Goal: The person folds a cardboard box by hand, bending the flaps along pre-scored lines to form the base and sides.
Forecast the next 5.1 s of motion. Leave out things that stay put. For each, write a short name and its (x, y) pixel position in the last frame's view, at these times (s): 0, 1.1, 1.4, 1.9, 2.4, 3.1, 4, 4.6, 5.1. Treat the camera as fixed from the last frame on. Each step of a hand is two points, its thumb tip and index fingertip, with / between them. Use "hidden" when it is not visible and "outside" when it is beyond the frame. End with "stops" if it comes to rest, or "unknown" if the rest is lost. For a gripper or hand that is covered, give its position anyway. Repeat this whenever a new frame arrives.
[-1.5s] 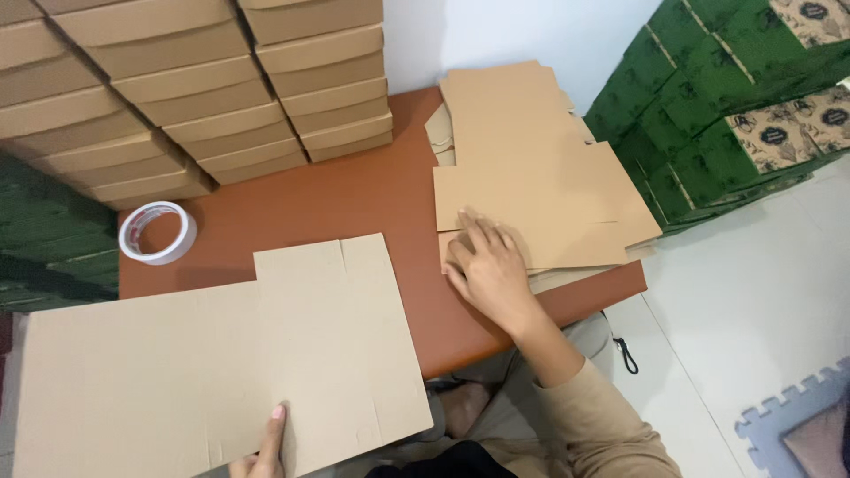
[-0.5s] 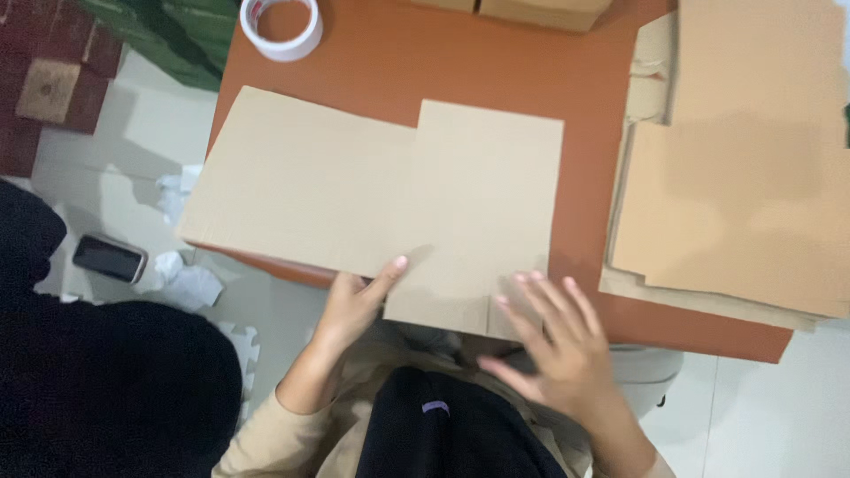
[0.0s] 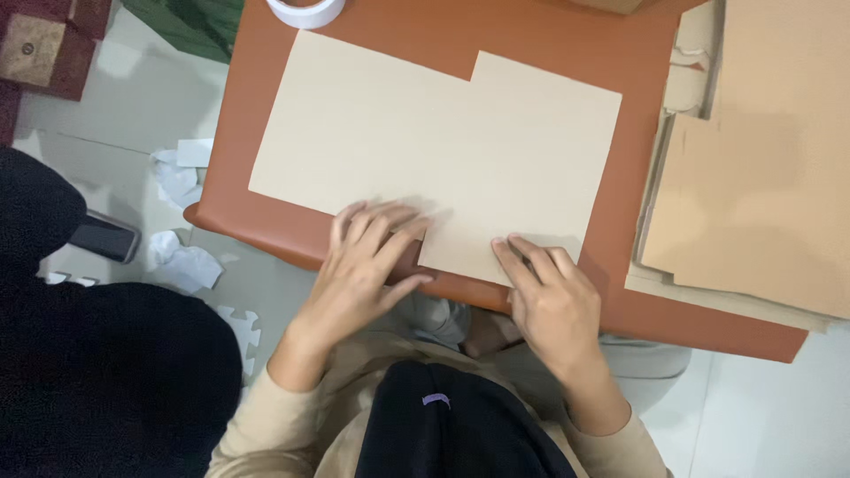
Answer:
die-cut cardboard box blank: (436, 159) (411, 172) (402, 171) (397, 178) (396, 198) (407, 193) (408, 185) (412, 260) (479, 256)
left hand: (419, 282)/(427, 232) (435, 215)/(445, 208) (433, 223)/(443, 214) (431, 231)/(436, 222) (435, 275)/(439, 279) (488, 360)/(503, 285) (469, 333)/(504, 265) (409, 386)/(446, 391) (330, 236)/(382, 224)
right hand: (520, 273)/(498, 250) (462, 268)/(445, 241) (454, 259)/(433, 239) (546, 292)/(533, 255) (539, 326)/(534, 289) (562, 275)/(619, 253) (591, 302)/(566, 285) (608, 299)/(605, 281) (597, 389)/(586, 403)

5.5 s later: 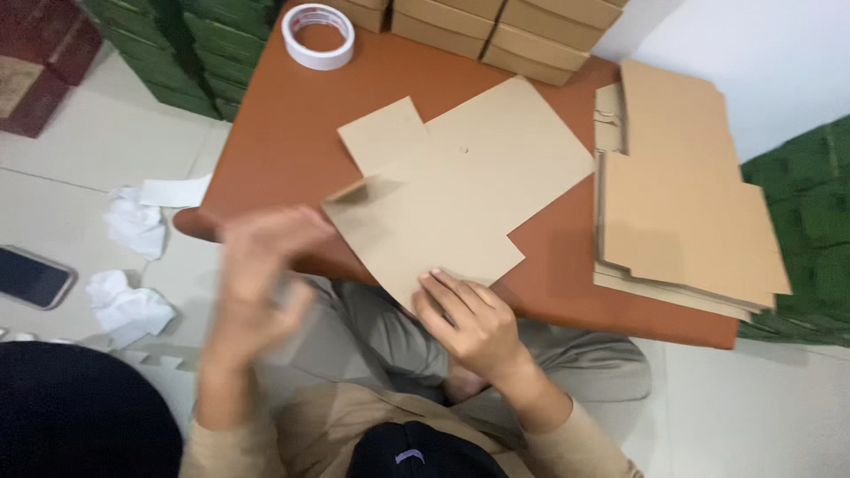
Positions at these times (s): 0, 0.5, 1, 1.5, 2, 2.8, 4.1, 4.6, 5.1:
die-cut cardboard box blank: (454, 186) (435, 164) (438, 157) (443, 165) (447, 158) (460, 183) (453, 173) (458, 169) (441, 180)
left hand: (293, 269)/(322, 227) (349, 263)/(357, 260) (342, 236)/(331, 204) (321, 235)/(342, 227) (399, 274)/(413, 214) (386, 310)/(365, 281) (392, 236)/(364, 180) (371, 232)/(389, 170) (351, 277)/(368, 248)
right hand: (417, 296)/(416, 297) (398, 253)/(373, 242) (373, 238)/(375, 200) (334, 270)/(335, 245) (425, 304)/(436, 228) (454, 249)/(444, 245) (452, 257)/(445, 232) (484, 266)/(486, 227) (452, 233)/(455, 235)

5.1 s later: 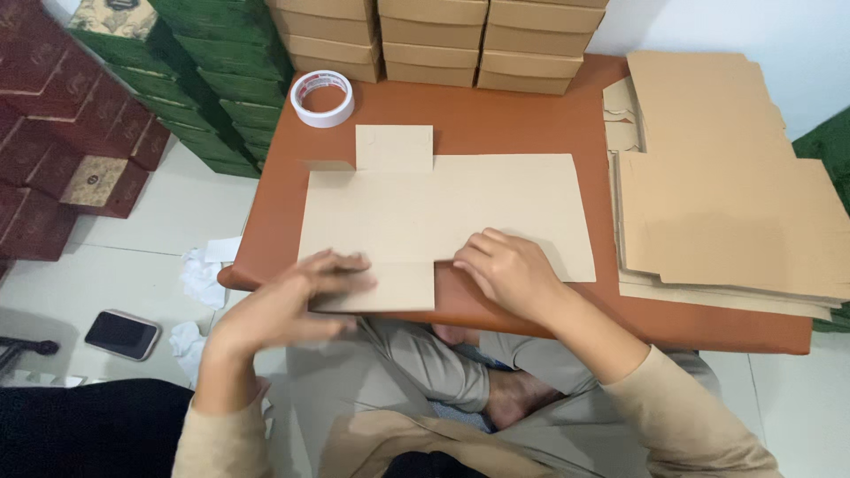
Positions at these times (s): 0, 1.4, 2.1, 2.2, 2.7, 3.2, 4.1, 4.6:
die-cut cardboard box blank: (438, 212) (433, 210) (421, 217) (420, 219) (424, 222) (418, 220) (415, 220) (411, 222)
left hand: (358, 317)/(374, 287) (466, 263)/(469, 245) (472, 273)/(462, 272) (472, 268)/(462, 268) (468, 280)/(475, 267) (473, 294)/(475, 265) (473, 302)/(474, 255) (511, 276)/(520, 279)
right hand: (459, 260)/(464, 262) (517, 295)/(514, 248) (524, 279)/(521, 281) (522, 275)/(521, 276) (486, 304)/(483, 275) (528, 317)/(515, 276) (490, 306)/(477, 276) (552, 320)/(562, 279)

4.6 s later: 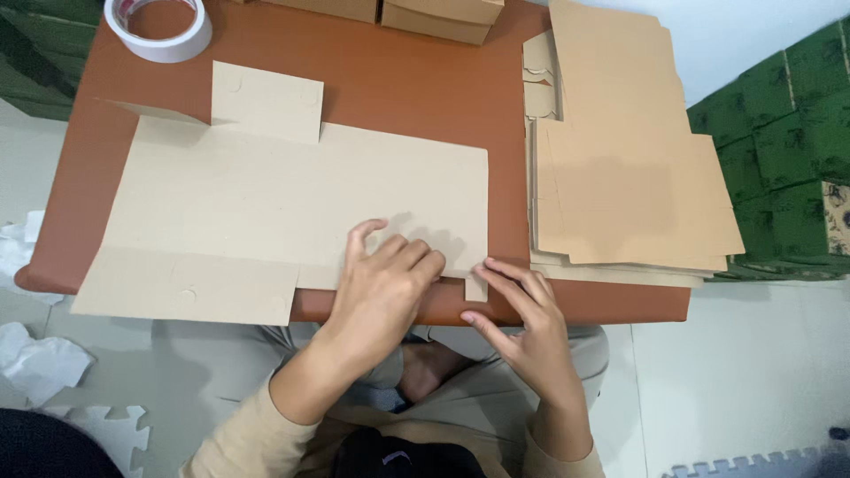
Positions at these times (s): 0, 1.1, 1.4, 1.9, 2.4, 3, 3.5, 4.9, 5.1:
die-cut cardboard box blank: (295, 206) (281, 205) (275, 203) (280, 203) (270, 222) (358, 234) (369, 183) (379, 177) (380, 178)
left hand: (420, 270)/(429, 273) (432, 311)/(432, 280) (430, 305)/(430, 277) (447, 328)/(426, 249) (407, 324)/(416, 297) (354, 335)/(384, 363) (272, 315)/(323, 281) (324, 310)/(330, 313) (327, 320)/(331, 314)
right hand: (464, 315)/(474, 269) (477, 280)/(459, 277) (462, 302)/(446, 284) (498, 289)/(477, 286) (518, 295)/(522, 261) (515, 363)/(525, 314) (440, 324)/(437, 325) (432, 330)/(418, 330) (426, 328)/(417, 321)

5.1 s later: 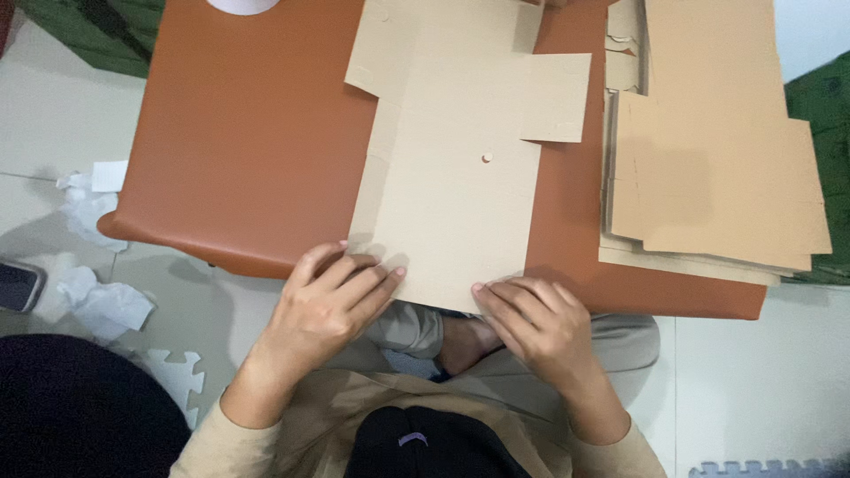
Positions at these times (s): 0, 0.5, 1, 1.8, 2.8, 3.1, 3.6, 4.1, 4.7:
die-cut cardboard box blank: (454, 146) (456, 140) (442, 137) (450, 132) (472, 137) (484, 137) (493, 138) (485, 225) (630, 160)
left hand: (393, 287)/(396, 282) (392, 262)/(379, 247) (366, 238)/(352, 234) (367, 240)/(354, 232) (492, 290)/(489, 292) (488, 290)/(490, 289) (485, 287)/(489, 283) (452, 420)/(442, 432) (358, 249)/(366, 256)
right hand: (487, 304)/(480, 296) (478, 278)/(479, 267) (453, 311)/(440, 283) (512, 309)/(495, 287) (501, 279)/(491, 272) (502, 282)/(496, 284) (509, 294)/(507, 299) (545, 254)/(523, 244) (649, 224)/(639, 232)

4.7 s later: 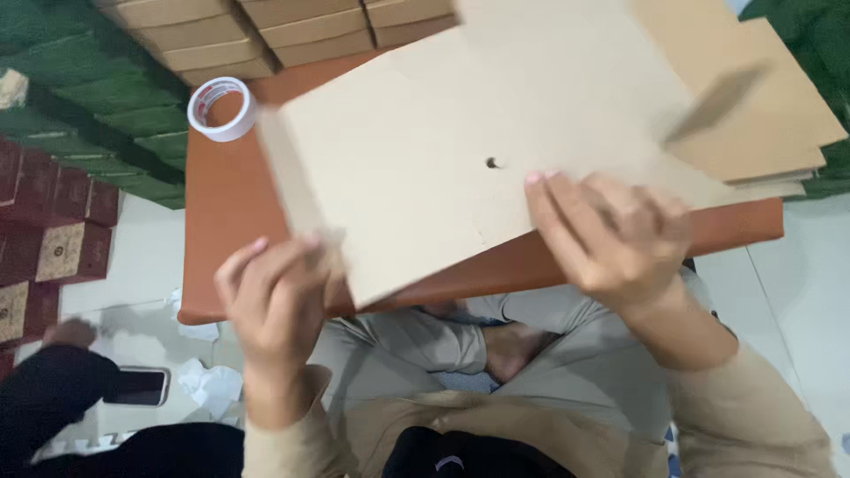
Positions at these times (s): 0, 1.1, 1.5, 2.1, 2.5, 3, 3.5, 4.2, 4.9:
die-cut cardboard box blank: (491, 133) (492, 193) (487, 191) (482, 193) (470, 188) (467, 187) (476, 186) (467, 190) (465, 188)
left hand: (307, 272)/(320, 277) (392, 315)/(379, 290) (385, 289)/(379, 290) (380, 270)/(381, 268) (372, 269)/(372, 266) (369, 262)/(367, 265) (391, 274)/(383, 278) (376, 300)/(379, 279) (455, 302)/(446, 250)
right hand: (535, 178)/(530, 187) (451, 311)/(437, 256) (444, 280)/(443, 273) (452, 279)/(449, 263) (391, 318)/(387, 297) (460, 275)/(456, 270) (494, 300)/(482, 251) (488, 260)/(477, 261) (486, 307)/(492, 257)

